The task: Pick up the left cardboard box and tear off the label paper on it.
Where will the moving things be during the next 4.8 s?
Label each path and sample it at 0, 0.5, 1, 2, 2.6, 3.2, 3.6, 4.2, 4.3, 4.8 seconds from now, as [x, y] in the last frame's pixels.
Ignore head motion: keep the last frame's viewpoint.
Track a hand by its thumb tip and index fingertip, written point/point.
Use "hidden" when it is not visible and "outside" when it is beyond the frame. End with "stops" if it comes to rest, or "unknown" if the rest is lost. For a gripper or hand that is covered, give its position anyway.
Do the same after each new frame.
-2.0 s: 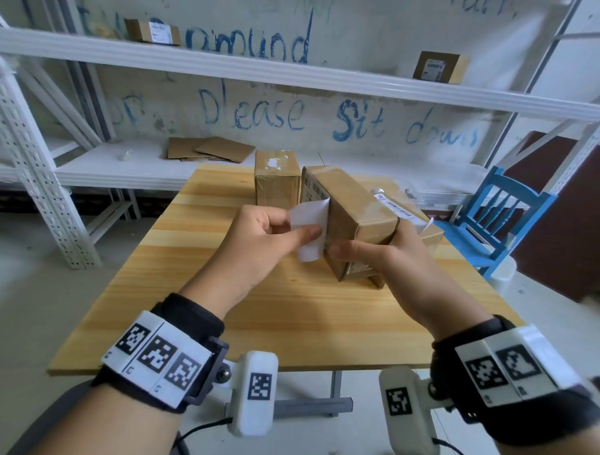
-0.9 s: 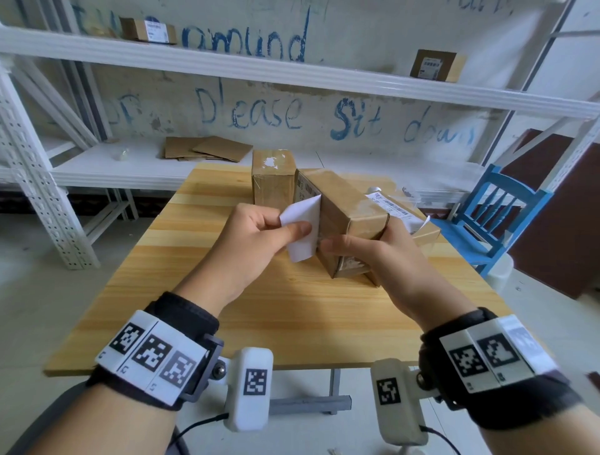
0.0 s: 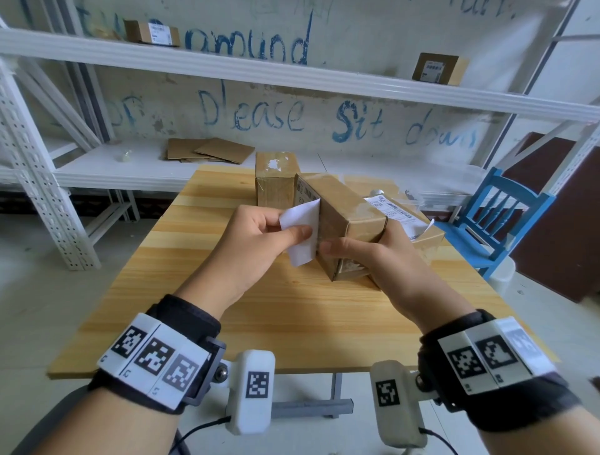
left hand: [306, 227]/[310, 231] [304, 229]/[307, 235] [301, 233]/[307, 233] [312, 225]/[311, 223] [314, 232]/[312, 240] [309, 237]/[304, 241] [307, 237]/[313, 234] [309, 238]/[319, 233] stops
right hand: [325, 248]/[321, 228] [321, 249]/[319, 234] [323, 252]/[319, 230] [329, 245]/[324, 224] [330, 249]/[326, 231] [337, 256]/[338, 241] [335, 255]/[328, 232] [341, 256]/[331, 231] [343, 257]/[334, 233] [345, 258]/[336, 233]

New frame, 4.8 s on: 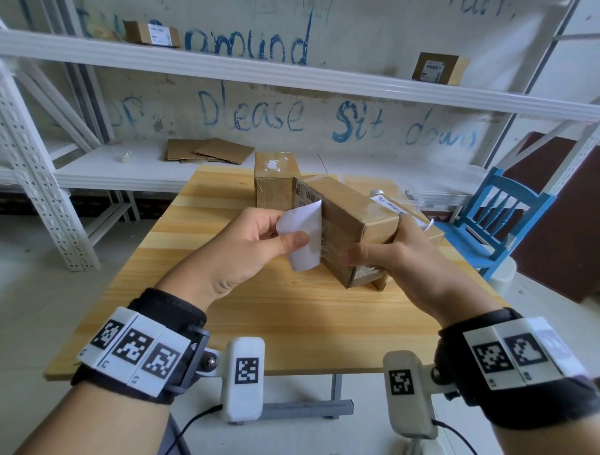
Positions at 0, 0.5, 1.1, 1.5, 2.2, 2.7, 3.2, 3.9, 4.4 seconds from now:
left hand: [304, 237]/[316, 230] [303, 236]/[315, 231] [303, 232]/[312, 228] [304, 227]/[314, 223] [301, 229]/[314, 218] [300, 230]/[313, 220] [299, 229]/[314, 220] [297, 233]/[310, 225] [298, 232]/[307, 228]
right hand: [343, 259]/[334, 234] [348, 258]/[334, 228] stops

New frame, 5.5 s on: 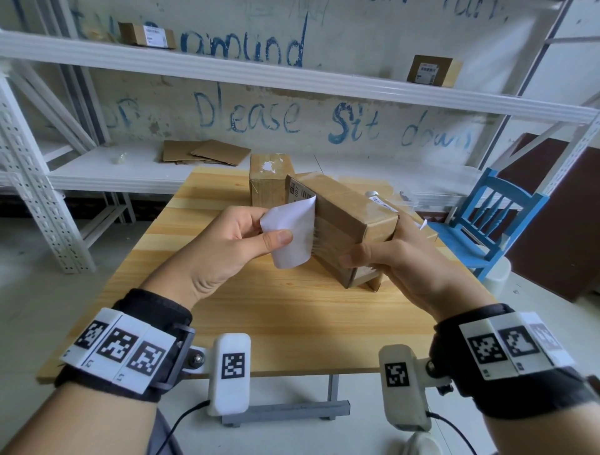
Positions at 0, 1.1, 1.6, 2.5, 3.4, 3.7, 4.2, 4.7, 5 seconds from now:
white label paper: [291, 232] [288, 229] [287, 229] [286, 227] [284, 223] [284, 222] stops
left hand: [285, 234]/[296, 228] [282, 232]/[297, 223] [280, 231]/[296, 223] [288, 231]/[296, 223] [282, 226]/[295, 218] [277, 225]/[295, 215] [282, 225]/[294, 212] stops
right hand: [346, 256]/[332, 226] [347, 258]/[333, 228] [348, 257]/[330, 225] [349, 250]/[336, 226] [346, 247]/[333, 220] [346, 246]/[332, 219] [349, 247]/[333, 224] stops

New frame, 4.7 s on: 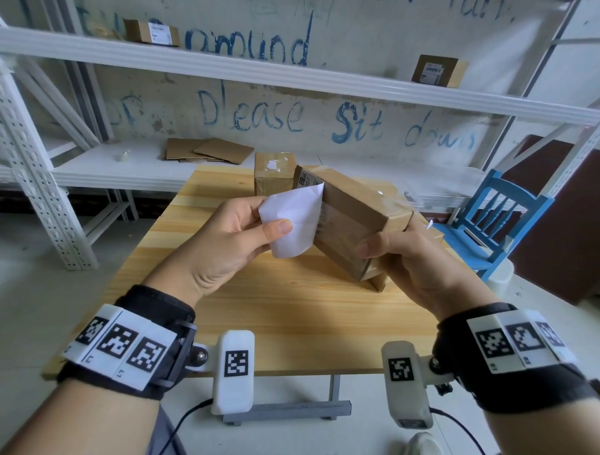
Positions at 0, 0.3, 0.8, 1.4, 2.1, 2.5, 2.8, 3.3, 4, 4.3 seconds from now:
right hand: [360, 244]/[340, 216] [361, 245]/[342, 217] [361, 245]/[341, 217] [361, 242]/[345, 217] [359, 243]/[345, 220] [364, 242]/[344, 209] [365, 243]/[341, 209] [367, 242]/[341, 203] stops

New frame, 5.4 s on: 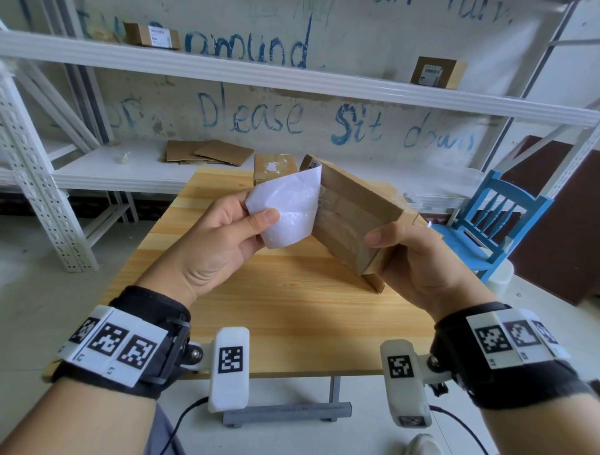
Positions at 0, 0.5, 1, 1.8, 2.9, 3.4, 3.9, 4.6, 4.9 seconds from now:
brown cardboard box: [356, 216] [356, 214] [356, 214] [346, 227] [324, 234] [321, 230] [322, 224] [321, 239] [327, 240]
white label paper: [286, 207] [284, 205] [282, 203] [283, 216] [273, 246] [277, 257] [287, 254] [272, 266] [275, 266]
left hand: [273, 213]/[293, 194] [269, 210]/[288, 192] [266, 207]/[283, 192] [273, 211]/[294, 206] [288, 214]/[250, 235] [279, 222]/[250, 240] [288, 216]/[267, 246] [290, 230]/[253, 255] [292, 230]/[252, 253]
right hand: [368, 240]/[342, 195] [370, 235]/[341, 194] [368, 236]/[341, 199] [346, 245]/[328, 219] [309, 255]/[323, 256] [313, 259]/[321, 203] [310, 238]/[370, 153] [316, 248]/[330, 206] [322, 247]/[336, 206]

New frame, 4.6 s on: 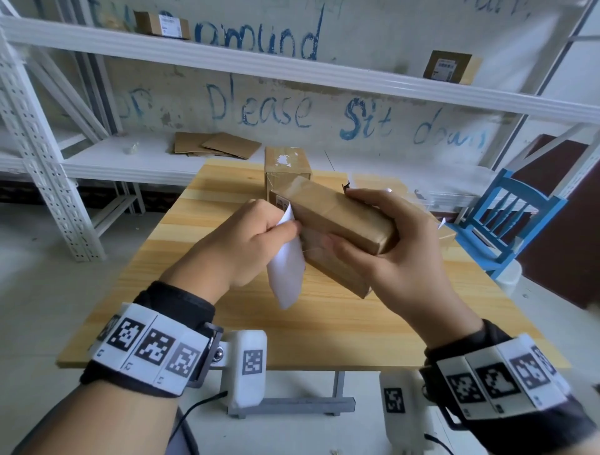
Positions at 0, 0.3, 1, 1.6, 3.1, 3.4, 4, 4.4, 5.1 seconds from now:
brown cardboard box: [336, 233] [342, 234] [343, 235] [344, 238] [342, 241] [342, 242] [343, 241] [343, 241] [347, 238]
white label paper: [286, 258] [289, 258] [293, 255] [296, 255] [294, 255] [296, 257] [296, 257] [297, 257] [304, 255]
left hand: [306, 223]/[266, 247] [308, 222]/[266, 245] [305, 221]/[265, 237] [308, 222]/[265, 235] [308, 219]/[263, 231] [310, 221]/[264, 233] [310, 219]/[264, 236] [310, 219]/[265, 236] [315, 213]/[269, 233]
right hand: [331, 241]/[346, 199] [337, 241]/[352, 200] [347, 235]/[357, 200] [354, 233]/[357, 200] [352, 229]/[350, 206] [350, 234]/[350, 210] [356, 228]/[351, 213] [357, 230]/[351, 214] [360, 225]/[352, 215]

